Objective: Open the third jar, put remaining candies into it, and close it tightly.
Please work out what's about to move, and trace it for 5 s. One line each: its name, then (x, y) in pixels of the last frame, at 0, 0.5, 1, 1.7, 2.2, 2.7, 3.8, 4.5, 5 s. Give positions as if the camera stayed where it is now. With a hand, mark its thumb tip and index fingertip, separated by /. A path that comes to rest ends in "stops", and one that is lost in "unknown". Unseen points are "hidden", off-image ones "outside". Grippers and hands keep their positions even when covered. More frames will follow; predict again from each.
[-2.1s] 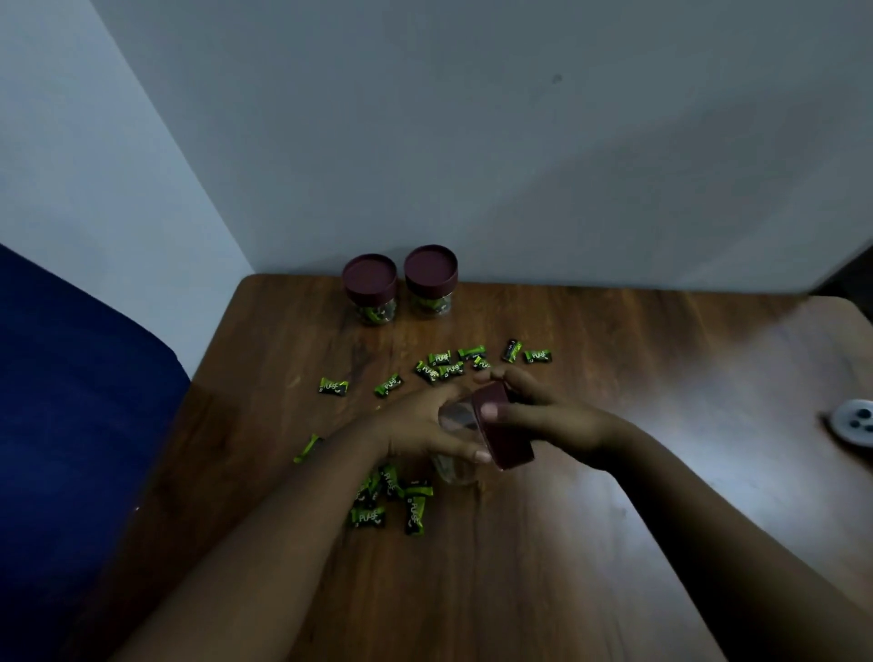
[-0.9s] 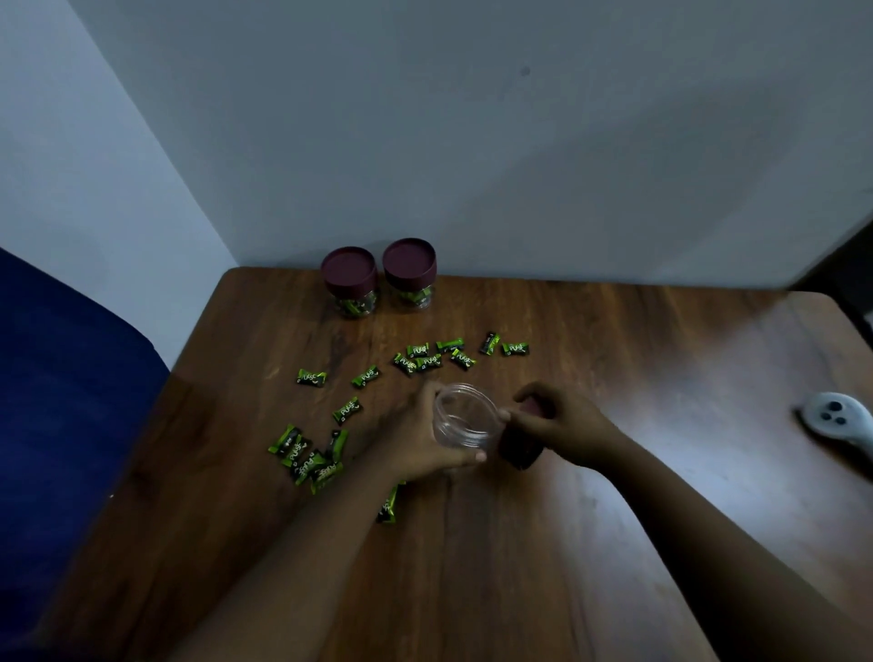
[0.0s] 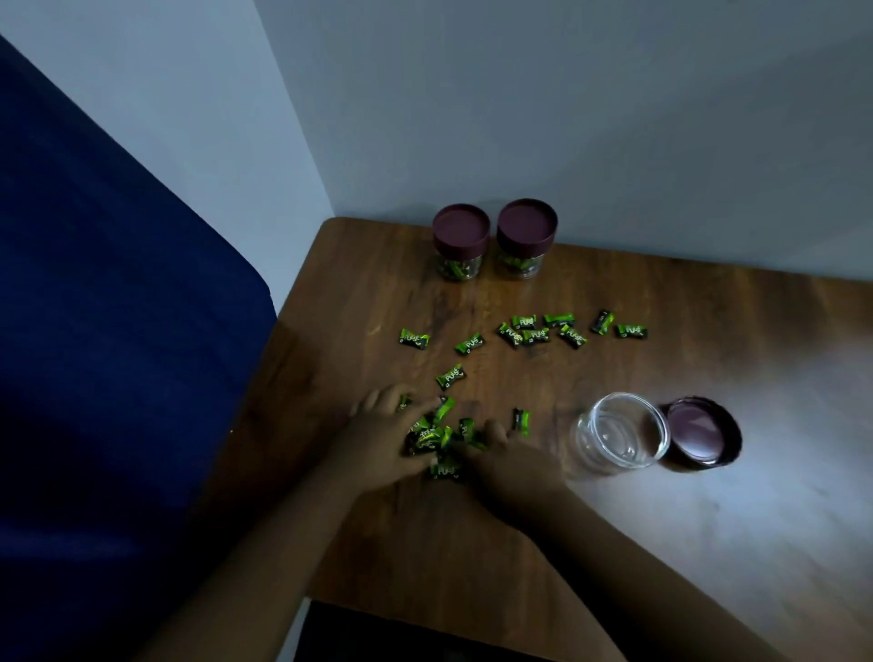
bunch of green wrapped candies: (423, 434) (369, 390) (383, 385) (671, 420) hidden hidden hidden hidden hidden
bunch of green wrapped candies: (460, 440) (405, 403) (427, 373) (726, 412) hidden hidden hidden hidden hidden
bunch of green wrapped candies: hidden hidden hidden (401, 397) (394, 395) hidden (420, 335) (633, 409) (646, 419)
bunch of green wrapped candies: hidden hidden hidden (457, 380) (457, 380) hidden (467, 352) (649, 398) (654, 407)
left hand: (435, 459)/(438, 397) (414, 421)/(424, 419) (414, 376)/(427, 369) (650, 413)/(652, 399) (399, 411)/(382, 370) (394, 379)/(400, 370) (428, 342)/(423, 342) (627, 418)/(616, 390) (623, 423)/(617, 397)
right hand: (469, 474)/(453, 438) (430, 455)/(440, 389) (456, 406)/(468, 413) (673, 426)/(654, 396) (422, 495)/(431, 417) (436, 395)/(450, 386) (480, 360)/(482, 356) (629, 403)/(641, 394) (635, 383)/(633, 375)

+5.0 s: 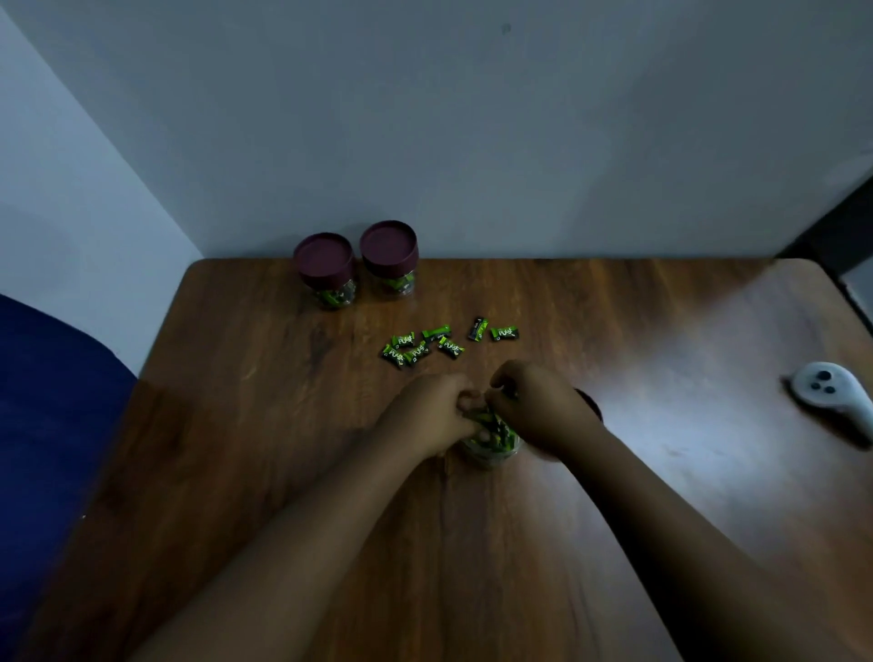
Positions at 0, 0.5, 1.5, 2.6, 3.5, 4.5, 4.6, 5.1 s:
maroon jar lid: (588, 407) (588, 407) (588, 407) (588, 407) (588, 407) (554, 417) (555, 393) (485, 414)
bunch of green wrapped candies: (405, 354) (405, 354) (416, 353) (492, 399) hidden hidden hidden hidden
bunch of green wrapped candies: (490, 330) (479, 330) (460, 358) (513, 388) hidden hidden hidden hidden
left hand: (483, 429)/(476, 405) (432, 445)/(417, 408) (414, 360)/(412, 344) (494, 406)/(488, 400) (440, 374)/(444, 355) (495, 440)/(486, 383) (494, 467)/(469, 383) (509, 462)/(486, 396)
right hand: (491, 388)/(493, 379) (460, 338)/(483, 316) (470, 351)/(464, 345) (518, 402)/(508, 390) (493, 397)/(482, 375) (535, 442)/(542, 379) (528, 399)/(551, 352) (481, 464)/(479, 365)

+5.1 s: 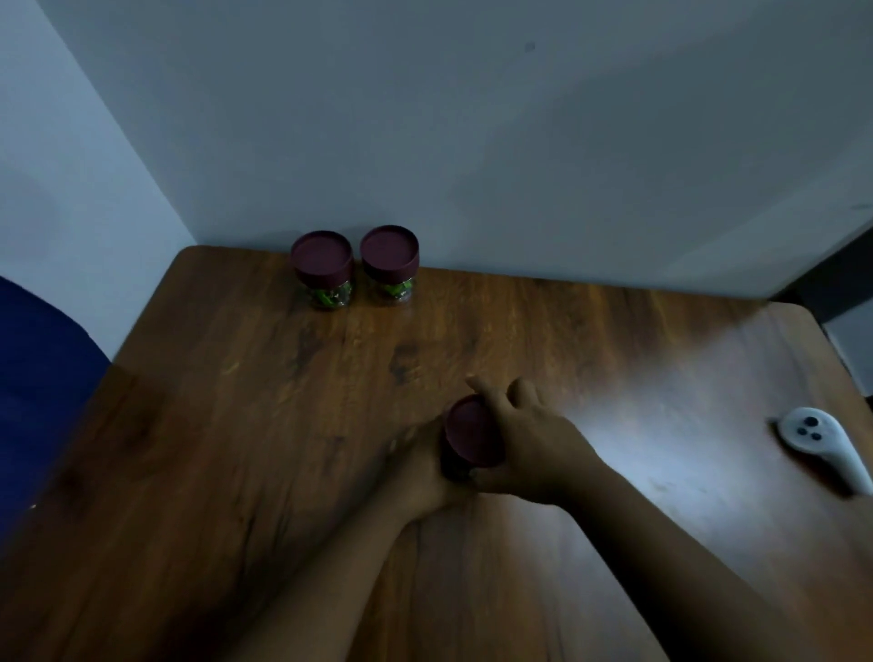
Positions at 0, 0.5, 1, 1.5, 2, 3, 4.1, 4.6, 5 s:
clear plastic jar: (461, 461) (461, 461) (468, 462) (463, 460) (462, 454) (485, 420) (485, 420) (503, 389) (467, 320)
maroon jar lid: (475, 431) (472, 436) (478, 441) (471, 443) (473, 439) hidden (497, 367) (503, 349) (467, 284)
candy jar with maroon lid: (323, 268) (323, 268) (323, 268) (323, 268) (323, 268) (331, 262) (318, 235) stops
candy jar with maroon lid: (390, 262) (390, 262) (390, 262) (390, 262) (390, 262) (390, 262) (380, 247) (381, 247) (390, 242)
left hand: (495, 484)/(477, 412) (490, 485)/(464, 410) (490, 483)/(467, 416) (491, 484)/(474, 417) (491, 484)/(470, 414) (353, 284)/(334, 239) (358, 279)/(363, 237) (471, 366)/(480, 342) (397, 260)/(400, 232)
right hand: (466, 484)/(473, 380) (441, 454)/(490, 407) (448, 433)/(507, 414) (481, 482)/(437, 409) (456, 484)/(449, 398) (429, 345)/(472, 307) (389, 265)/(405, 228) (476, 374)/(533, 330) (443, 301)/(490, 270)

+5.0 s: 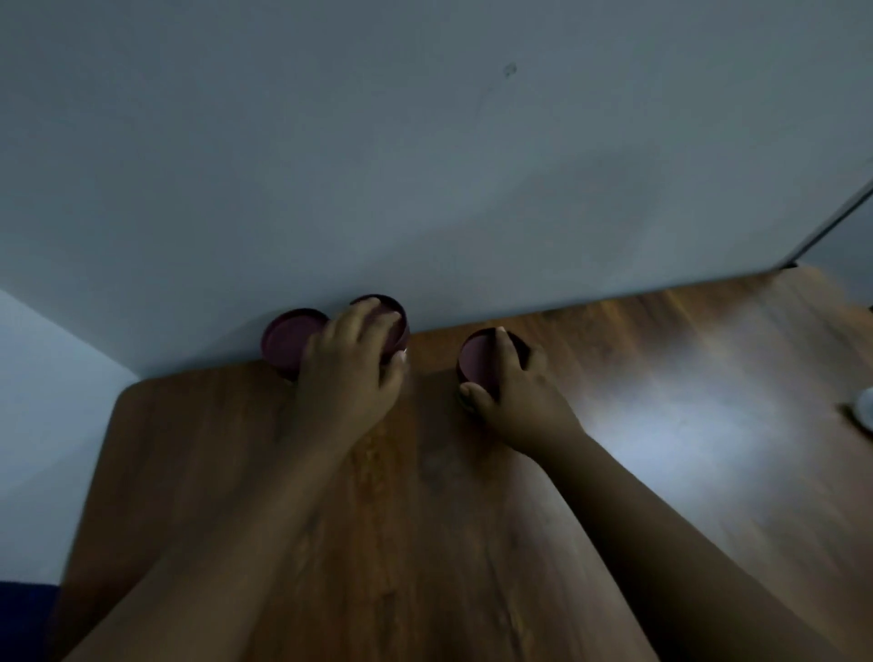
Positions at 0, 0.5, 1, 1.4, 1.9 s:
clear plastic jar: (486, 382) (442, 339) (446, 332) stops
maroon jar lid: (491, 362) (439, 317) (433, 313) (425, 317) (432, 312)
left hand: (399, 354)/(391, 316) (391, 375)/(381, 330) (309, 377)/(295, 333) (314, 371)/(306, 328) (344, 382)/(349, 330)
right hand: (464, 384)/(505, 327) (414, 339)/(439, 302) (375, 371)/(365, 343) (418, 350)/(420, 309) (451, 345)/(453, 317)

